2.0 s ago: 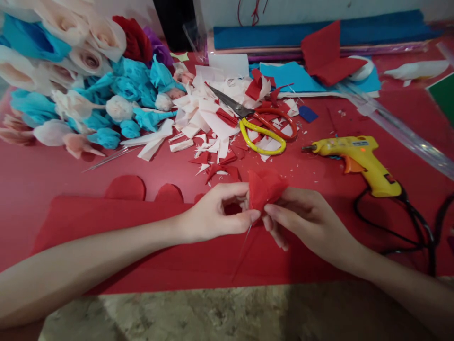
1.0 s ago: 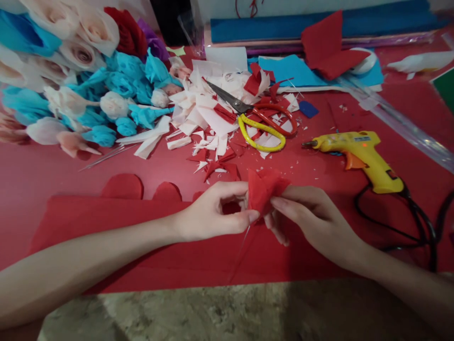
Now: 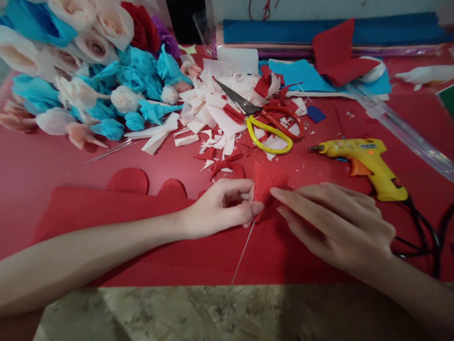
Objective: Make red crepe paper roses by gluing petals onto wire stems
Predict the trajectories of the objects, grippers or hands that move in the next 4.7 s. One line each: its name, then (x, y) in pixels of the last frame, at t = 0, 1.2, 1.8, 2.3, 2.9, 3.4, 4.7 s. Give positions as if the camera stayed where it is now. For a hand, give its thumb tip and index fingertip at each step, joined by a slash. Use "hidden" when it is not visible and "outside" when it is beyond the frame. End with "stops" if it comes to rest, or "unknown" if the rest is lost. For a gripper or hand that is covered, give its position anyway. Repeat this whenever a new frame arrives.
red crepe paper rose on wire stem: (268, 188) (271, 197) (269, 194) (271, 195) (271, 192) (264, 180) (263, 180)
left hand: (275, 206)/(253, 216) (266, 217)/(247, 220) (266, 213)/(245, 219) (266, 216)/(247, 220) (267, 211)/(251, 218) (263, 197)/(258, 210) (264, 198)/(260, 209)
right hand: (284, 208)/(273, 191) (291, 204)/(289, 209) (292, 203)/(283, 203) (280, 204)/(283, 207) (312, 190)/(310, 193) (298, 176)/(297, 198) (286, 178)/(285, 198)

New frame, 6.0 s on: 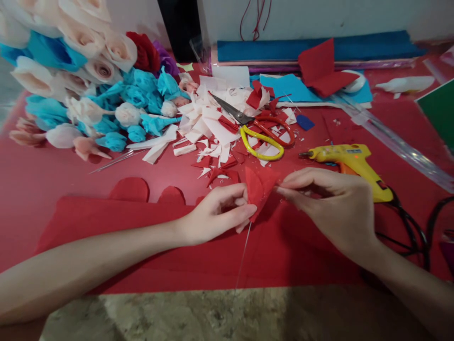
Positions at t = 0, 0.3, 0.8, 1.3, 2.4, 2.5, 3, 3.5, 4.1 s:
red crepe paper rose on wire stem: (259, 189) (260, 188) (260, 188) (264, 187) (264, 189) (261, 188) (261, 189) (263, 223) (262, 231)
left hand: (258, 208)/(246, 218) (259, 207)/(247, 217) (258, 207)/(245, 217) (263, 210)/(251, 215) (261, 211)/(253, 216) (261, 209)/(252, 216) (262, 211)/(247, 218) (256, 235)/(240, 242) (254, 246)/(238, 249)
right hand: (279, 186)/(284, 192) (281, 185)/(279, 195) (280, 184)/(301, 206) (273, 199)/(271, 197) (271, 200)/(282, 217) (275, 193)/(276, 206) (277, 209)/(273, 200) (281, 232)/(276, 244) (275, 246)/(259, 260)

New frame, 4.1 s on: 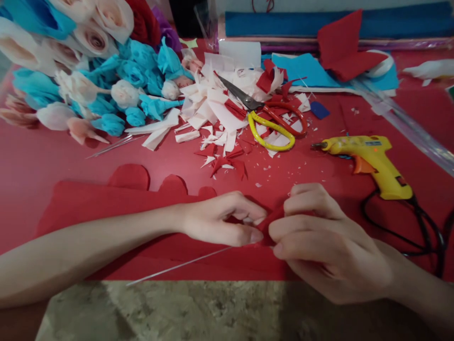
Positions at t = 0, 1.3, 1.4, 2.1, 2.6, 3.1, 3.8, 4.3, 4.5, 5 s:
red crepe paper rose on wire stem: (271, 225) (273, 225) (272, 225) (277, 223) (278, 213) stops
left hand: (262, 241)/(245, 243) (264, 237)/(238, 233) (264, 237)/(239, 233) (265, 237)/(236, 229) (269, 231)/(243, 225) (270, 233)/(244, 227) (270, 229)/(243, 226) stops
right hand: (285, 241)/(268, 256) (285, 235)/(279, 241) (284, 234)/(278, 239) (300, 235)/(295, 239) (293, 223)/(290, 224) (293, 226)/(290, 223) (290, 220)/(289, 226) (287, 222)/(286, 224) (287, 217)/(289, 223) (292, 220)/(293, 224)

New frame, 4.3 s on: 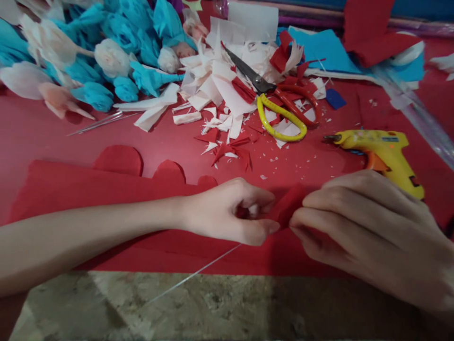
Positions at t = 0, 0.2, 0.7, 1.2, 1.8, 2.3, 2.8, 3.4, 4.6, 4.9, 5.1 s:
red crepe paper rose on wire stem: (289, 207) (290, 206) (291, 206) (290, 204) (289, 203) (288, 204) (289, 206) (291, 205) (315, 152) (390, 117) hidden
left hand: (278, 227)/(248, 221) (278, 228)/(248, 221) (277, 226)/(249, 224) (278, 224)/(249, 221) (280, 224)/(252, 223) (280, 226)/(249, 222) (277, 224)/(247, 218) (279, 223)/(250, 219) (321, 194)/(283, 205) unknown
right hand: (299, 219)/(296, 221) (298, 214)/(299, 221) (306, 218)/(306, 222) (306, 215)/(304, 220) (302, 212)/(303, 217) (300, 213)/(302, 222) (332, 181)/(333, 188) (333, 166)/(325, 170) (349, 170)/(330, 184) (356, 208)/(340, 226) (359, 202)/(337, 215)

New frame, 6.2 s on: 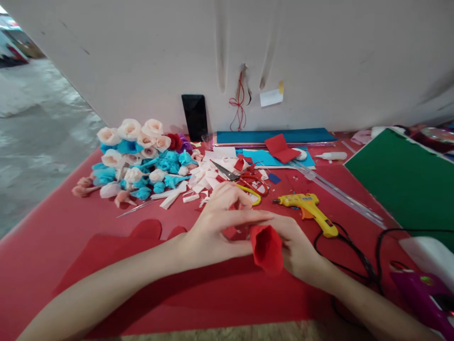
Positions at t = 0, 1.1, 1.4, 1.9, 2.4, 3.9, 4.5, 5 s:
red crepe paper rose on wire stem: (267, 247) (238, 213) (230, 220) (229, 221) (228, 222) (221, 232) (261, 200) (278, 206)
red crepe paper petal: (177, 233) (177, 233) (177, 233) (177, 233) (183, 231) (181, 233) (229, 213) (249, 194)
left hand: (266, 238)/(271, 218) (183, 231)/(188, 227) (181, 233)/(185, 228) (179, 233)/(186, 228) (177, 236)/(181, 240) (173, 225)/(176, 227) (241, 215)/(241, 189) (250, 203)/(247, 213)
right hand: (253, 240)/(244, 240) (240, 231)/(240, 244) (232, 241)/(233, 252) (231, 242)/(233, 254) (231, 242)/(234, 254) (228, 249)/(231, 261) (253, 227)/(253, 244) (261, 229)/(251, 233)

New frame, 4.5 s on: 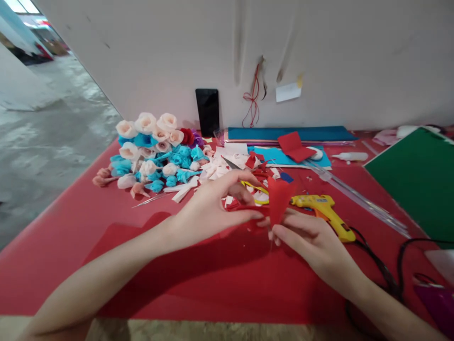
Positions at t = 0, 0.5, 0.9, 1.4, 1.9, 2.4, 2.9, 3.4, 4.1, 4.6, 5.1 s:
red crepe paper rose on wire stem: (279, 199) (297, 207) (286, 225) (292, 229) (282, 228) (287, 226) (279, 220) (272, 214) (284, 204) (283, 206) (284, 213)
red crepe paper petal: (248, 210) (269, 193) (264, 209) (275, 214) (273, 208) (276, 211) (274, 206) (269, 201) (283, 187) (282, 189) (284, 197)
left hand: (258, 214)/(258, 187) (268, 201)/(265, 212) (273, 214)/(276, 226) (269, 220)/(284, 233) (263, 218)/(284, 225) (274, 240)/(277, 223) (279, 238)/(275, 226) (268, 230)/(273, 220) (268, 216)/(277, 212) (260, 216)/(279, 210) (262, 220)/(284, 213)
right hand: (270, 226)/(269, 243) (279, 229)/(267, 233) (273, 237)/(263, 238) (278, 240)/(266, 245) (279, 238)/(278, 250) (277, 236)/(277, 250) (274, 238)/(276, 254) (274, 238)/(263, 229) (284, 230)/(280, 243) (280, 231)/(273, 234) (280, 237)/(270, 237)

